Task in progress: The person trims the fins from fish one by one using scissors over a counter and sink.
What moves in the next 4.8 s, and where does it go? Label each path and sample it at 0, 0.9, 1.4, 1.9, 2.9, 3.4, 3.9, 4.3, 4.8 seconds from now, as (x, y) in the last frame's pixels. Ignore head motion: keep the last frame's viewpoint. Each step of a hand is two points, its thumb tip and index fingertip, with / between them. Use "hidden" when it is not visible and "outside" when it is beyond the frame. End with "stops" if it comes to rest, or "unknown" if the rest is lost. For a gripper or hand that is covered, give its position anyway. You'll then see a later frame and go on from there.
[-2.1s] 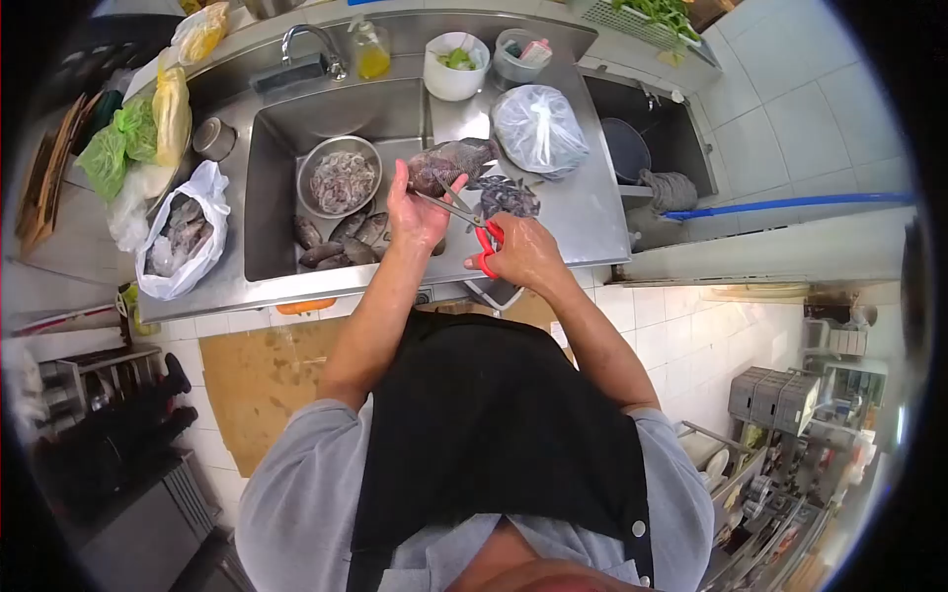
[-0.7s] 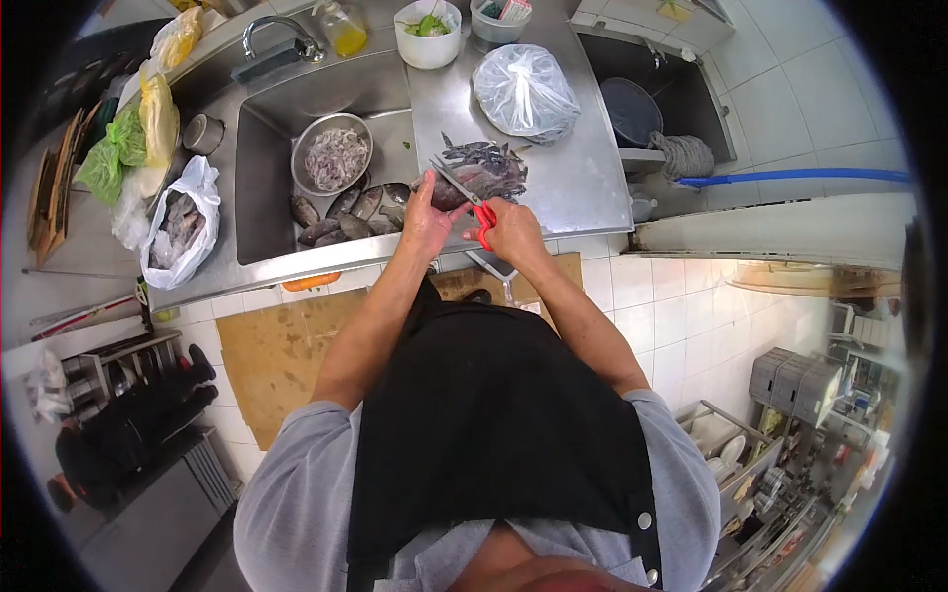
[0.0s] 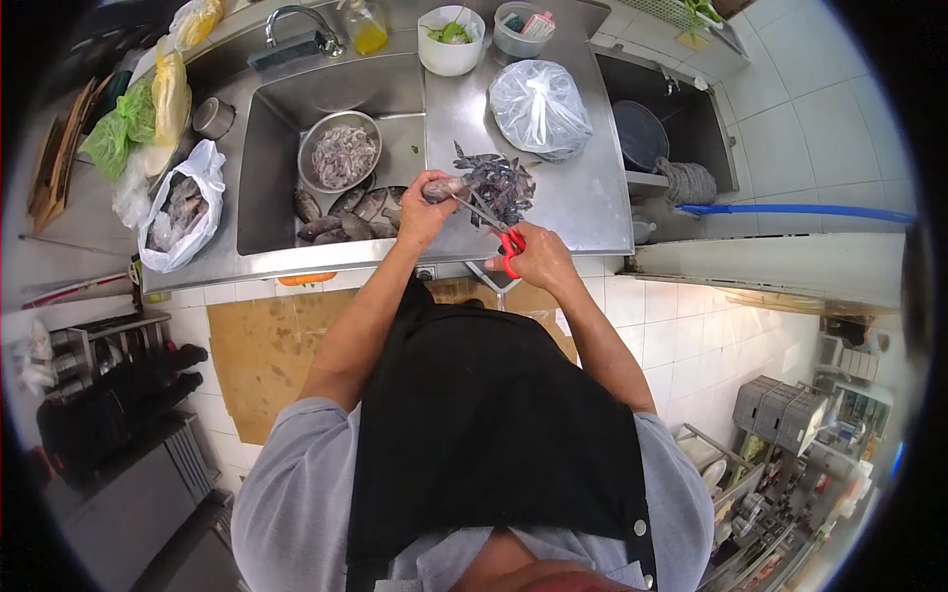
red-handled scissors: (498, 229) (494, 218) (510, 222) (511, 223) (495, 210) (495, 211) (493, 215) (501, 237) (502, 224)
dark gray whole fish: (444, 188) (462, 204) (455, 184) (434, 172) (452, 202) (461, 211) (459, 208) (430, 177) (436, 195)
left hand: (458, 198)/(449, 179) (473, 220)/(471, 195) (467, 203)/(462, 180) (427, 169)/(417, 154) (437, 188)/(437, 181) (451, 201)/(444, 189) (454, 201)/(443, 188) (413, 173)/(412, 171) (424, 187)/(418, 183)
right hand: (487, 267)/(515, 245) (481, 246)/(506, 239) (497, 250)/(507, 248) (502, 259)/(523, 243) (484, 246)/(511, 215) (491, 249)/(512, 222) (480, 245)/(508, 234) (488, 258)/(498, 259) (488, 247)/(496, 245)

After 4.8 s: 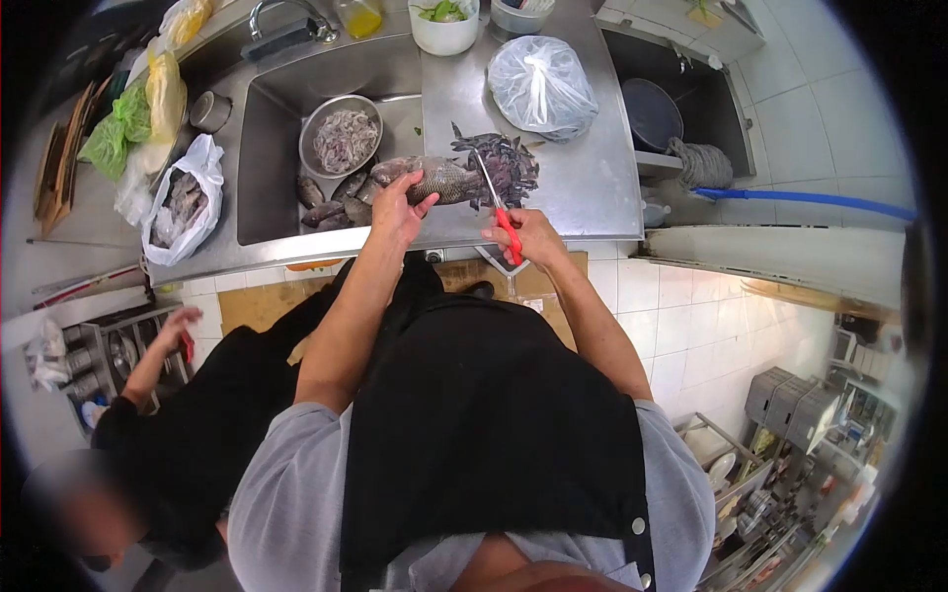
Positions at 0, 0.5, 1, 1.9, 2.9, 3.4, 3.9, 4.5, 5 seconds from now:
red-handled scissors: (498, 209) (501, 217) (511, 208) (479, 211) (470, 184) (470, 173) (480, 176) (484, 188) (498, 197)
dark gray whole fish: (430, 179) (439, 172) (437, 159) (455, 141) (439, 126) (455, 136) (470, 140) (469, 145) (433, 149)
left hand: (416, 172)/(411, 168) (428, 159)/(416, 151) (410, 132)/(428, 131) (417, 132)/(432, 130) (389, 122)/(422, 118) (402, 126)/(443, 122) (418, 131)/(455, 125) (424, 135)/(449, 130) (412, 144)/(410, 140)
right hand: (483, 233)/(492, 231) (486, 241)/(498, 245) (495, 235)/(509, 224) (472, 251)/(502, 221) (459, 224)/(490, 199) (454, 207)/(487, 188) (460, 212)/(497, 195) (466, 218)/(497, 205) (480, 228)/(509, 217)

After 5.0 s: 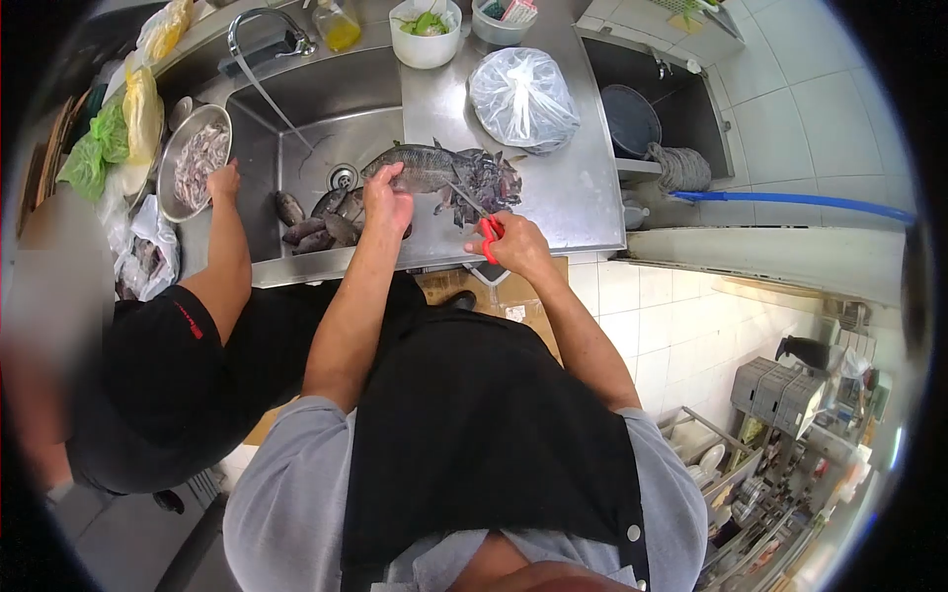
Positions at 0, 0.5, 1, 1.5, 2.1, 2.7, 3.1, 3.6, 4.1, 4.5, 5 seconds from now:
red-handled scissors: (483, 216) (480, 209) (485, 211) (481, 207) (485, 205) (485, 203) (482, 198) (481, 205) (484, 220) (371, 175) (258, 98)
dark gray whole fish: (416, 167) (427, 175) (437, 183) (449, 192) (443, 184) (446, 191) (440, 193) (441, 205) (370, 210) stops
left hand: (395, 163)/(393, 158) (410, 168)/(405, 154) (415, 170)/(421, 160) (431, 180)/(428, 166) (429, 173)/(424, 158) (438, 182)/(437, 157) (445, 186)/(443, 155) (448, 190)/(454, 162) (323, 154)/(327, 153) (291, 63)/(288, 64) (150, 194)/(149, 194)
right hand: (467, 247)/(495, 234) (463, 243)/(495, 232) (467, 244)/(493, 230) (465, 246)/(493, 218) (469, 243)/(501, 225) (472, 239)/(504, 222) (468, 237)/(499, 219) (464, 236)/(497, 228) (456, 234)/(476, 228) (355, 203)/(381, 195) (260, 108)/(269, 99)

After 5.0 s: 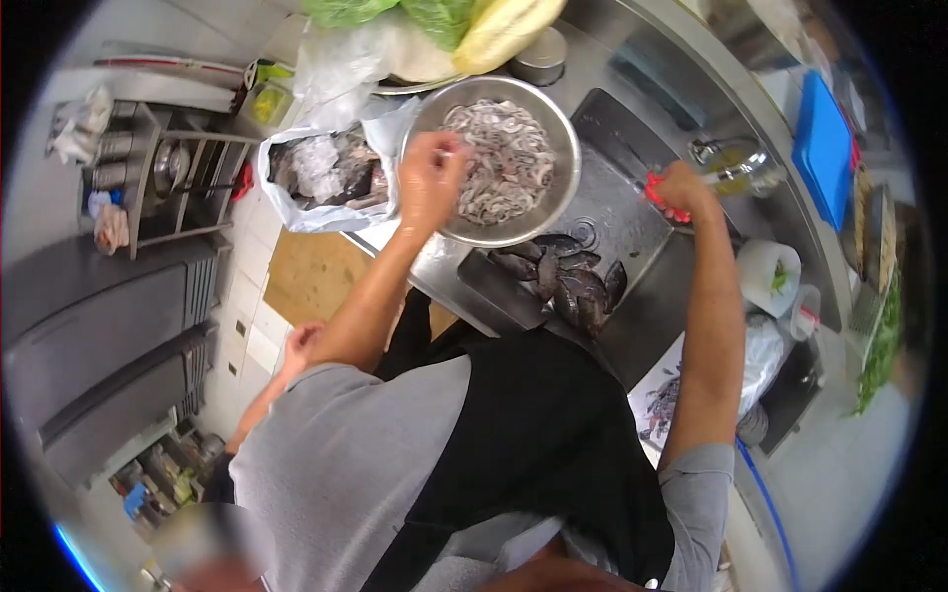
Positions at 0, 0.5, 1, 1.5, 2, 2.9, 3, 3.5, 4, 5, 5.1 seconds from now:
red-handled scissors: (652, 181) (638, 195) (656, 206) (669, 277) (644, 309) (682, 459) (684, 457) (679, 444) (703, 424) (678, 439) (675, 435)
dark gray whole fish: hidden (353, 178) (350, 195) (348, 213) (357, 231) (721, 395) (726, 402) (728, 398) (726, 397) (695, 426) (693, 425)
left hand: (464, 150)/(457, 144) (361, 208)/(361, 199) (389, 196)/(389, 190) (402, 199)/(399, 193) (419, 228)/(416, 218) (701, 389)/(706, 372) (708, 394)/(712, 378) (718, 385)/(723, 369) (721, 373)/(724, 373) (701, 400)/(700, 408) (698, 400)/(698, 408)
right hand: (646, 194)/(660, 199) (629, 210)/(642, 215) (643, 215)/(659, 226) (652, 287)/(659, 299) (629, 320)/(636, 329) (656, 477)/(684, 465) (657, 475)/(685, 465) (653, 454)/(677, 452) (676, 429)/(696, 436) (654, 441)/(676, 448) (649, 439)/(667, 445)

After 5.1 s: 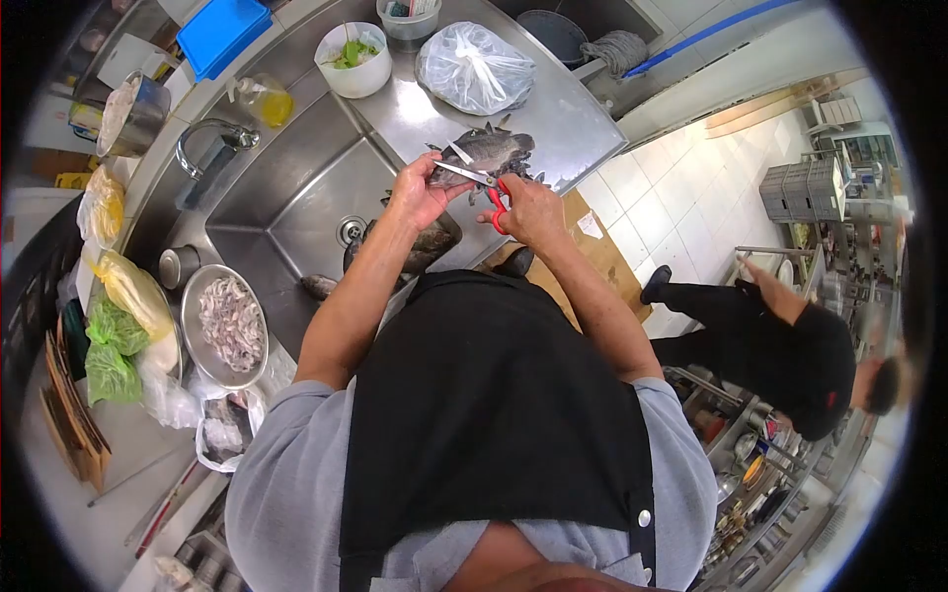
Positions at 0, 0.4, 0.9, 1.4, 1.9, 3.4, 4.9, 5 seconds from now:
red-handled scissors: (489, 182) (485, 198) (515, 199) (505, 202) (490, 191) (488, 184) (512, 188) (514, 189)
dark gray whole fish: (480, 155) (477, 167) (470, 158) (461, 158) (456, 192) (472, 168) (459, 186) (450, 184)
left hand: (436, 155)/(454, 152) (437, 165)/(449, 159) (445, 161)/(453, 149) (443, 152)/(453, 145) (459, 172)/(470, 171) (451, 190)/(468, 179) (446, 200)/(441, 179) (431, 191)/(428, 173)
right hand: (481, 220)/(507, 191) (475, 233)/(500, 207) (499, 222)/(526, 208) (491, 241)/(520, 213) (479, 230)/(505, 190) (477, 223)/(502, 193) (499, 217)/(523, 208) (505, 216)/(527, 208)

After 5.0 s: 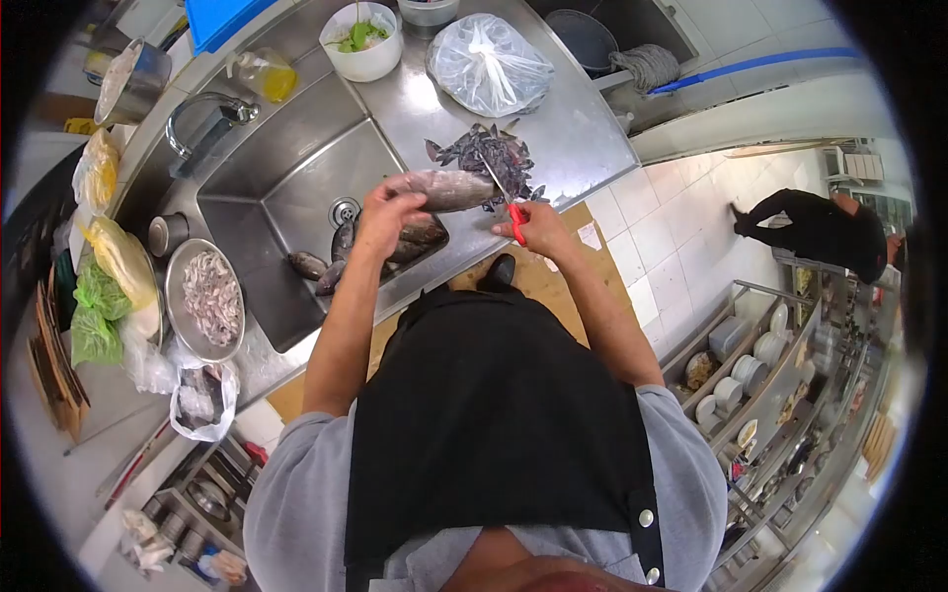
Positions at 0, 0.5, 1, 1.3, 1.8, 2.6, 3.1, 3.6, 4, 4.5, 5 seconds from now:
red-handled scissors: (508, 201) (524, 222) (519, 213) (509, 196) (499, 196) (510, 199) (528, 213) (513, 194) (516, 187) (517, 194) (530, 204)
dark gray whole fish: (440, 189) (433, 177) (441, 178) (452, 185) (458, 198) (470, 192) (416, 182) (438, 190) (436, 185) (446, 182) (441, 158)
left hand: (418, 195)/(419, 175) (414, 173)/(404, 160) (430, 174)/(408, 158) (442, 180)/(421, 165) (448, 191)/(429, 176) (467, 186)/(452, 166) (406, 178)/(386, 175) (429, 186)/(400, 182) (423, 181)/(405, 174) (436, 173)/(413, 164) (429, 150)/(409, 138)
right hand: (494, 230)/(519, 223) (524, 261)/(545, 240) (517, 247)/(538, 227) (502, 234)/(528, 211) (498, 232)/(513, 200) (506, 230)/(528, 215) (522, 238)/(531, 224) (508, 205)/(510, 215) (510, 198)/(508, 207) (510, 213)/(515, 216) (518, 222)/(522, 227)

